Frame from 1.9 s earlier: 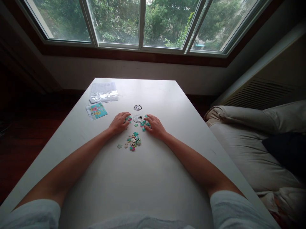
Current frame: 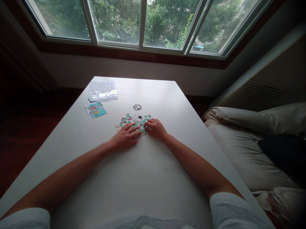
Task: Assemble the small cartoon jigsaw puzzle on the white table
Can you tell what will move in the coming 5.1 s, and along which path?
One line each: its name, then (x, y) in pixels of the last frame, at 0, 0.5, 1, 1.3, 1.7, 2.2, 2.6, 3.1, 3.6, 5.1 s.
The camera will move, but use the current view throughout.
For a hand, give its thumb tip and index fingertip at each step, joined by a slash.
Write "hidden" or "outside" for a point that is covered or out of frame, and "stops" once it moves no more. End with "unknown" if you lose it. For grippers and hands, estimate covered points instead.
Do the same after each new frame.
left hand: (137, 141)/(142, 134) (131, 130)/(133, 129) (133, 133)/(137, 131) (132, 132)/(136, 128) (131, 130)/(132, 129) (129, 125)/(132, 123) (127, 128)/(130, 127) (130, 130)/(133, 130) (129, 130)/(133, 128) (126, 125)/(130, 121)

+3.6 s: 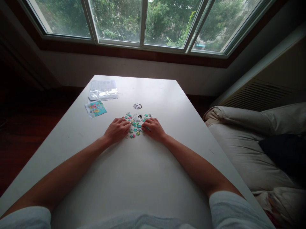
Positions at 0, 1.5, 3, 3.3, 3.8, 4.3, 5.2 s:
left hand: (129, 129)/(132, 126) (126, 124)/(130, 120) (123, 123)/(125, 123) (125, 129)/(129, 127) (126, 128)/(126, 129) (124, 126)/(126, 127) (122, 128)/(122, 129)
right hand: (142, 128)/(142, 128) (142, 128)/(143, 128) (133, 142)/(128, 141) (135, 140)/(129, 138) (134, 143)/(129, 141) (131, 147)/(125, 144) (138, 130)/(131, 124)

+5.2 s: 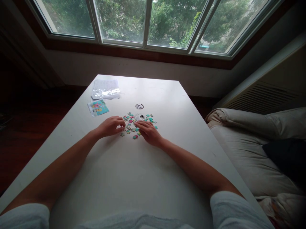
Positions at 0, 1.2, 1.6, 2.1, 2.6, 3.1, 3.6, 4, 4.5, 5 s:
left hand: (124, 127)/(124, 128) (120, 123)/(119, 123) (121, 124)/(120, 125) (126, 122)/(128, 120) (125, 123)/(127, 123) (128, 123)/(129, 124) (127, 122)/(129, 121) (136, 129)/(136, 131) (131, 123)/(131, 125) (134, 130)/(135, 129)
right hand: (140, 130)/(134, 124) (144, 127)/(141, 124) (143, 127)/(141, 124) (143, 127)/(141, 125) (137, 137)/(137, 136) (136, 137)/(135, 136) (138, 132)/(137, 133) (138, 130)/(140, 131) (150, 121)/(148, 122) (147, 123)/(146, 124)

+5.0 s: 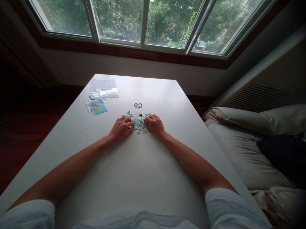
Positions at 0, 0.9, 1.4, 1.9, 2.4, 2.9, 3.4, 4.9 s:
left hand: (133, 129)/(134, 128) (133, 129)/(134, 129) (133, 129)/(136, 129) (134, 130)/(138, 126) (133, 128)/(136, 126) (131, 125)/(131, 115) (134, 123)/(133, 114) (128, 126)/(130, 126)
right hand: (145, 122)/(145, 123) (143, 134)/(142, 133) (141, 134)/(141, 135) (141, 132)/(139, 133) (148, 119)/(146, 116) (142, 125)/(141, 118) (143, 123)/(142, 117) (149, 119)/(147, 120)

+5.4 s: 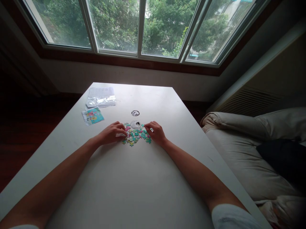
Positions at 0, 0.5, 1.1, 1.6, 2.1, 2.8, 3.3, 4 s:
pile of small colorful jigsaw pieces: (137, 135) (137, 135) (137, 135) (137, 135) (137, 135) (132, 134) (131, 135) (130, 128)
left hand: (126, 137)/(128, 137) (123, 134)/(126, 133) (125, 135)/(129, 135) (126, 135)/(128, 135) (125, 135)/(127, 135) (125, 134)/(126, 132) (126, 133)/(128, 131) (133, 141)/(135, 143)
right hand: (146, 127)/(144, 129) (146, 127)/(144, 129) (145, 128)/(143, 129) (145, 129)/(143, 130) (144, 128)/(142, 130) (132, 148)/(127, 138) (137, 138)/(134, 133) (140, 136)/(137, 132)

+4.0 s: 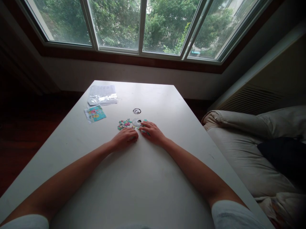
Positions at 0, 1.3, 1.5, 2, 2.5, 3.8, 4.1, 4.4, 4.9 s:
pile of small colorful jigsaw pieces: (132, 126) (131, 124) (139, 126) (144, 125) stops
small jigsaw piece: hidden hidden (130, 123) (132, 127) (137, 128) (137, 131) stops
left hand: (136, 138)/(138, 140) (131, 131)/(133, 133) (129, 127)/(130, 124) (131, 126)/(133, 123) (137, 127)/(138, 126) (137, 130)/(138, 131) (138, 131)/(139, 132) stops
right hand: (143, 133)/(139, 130) (141, 130)/(139, 125) (137, 136)/(133, 129) (140, 135)/(138, 135) (144, 130)/(143, 131) (141, 135)/(143, 133) stops

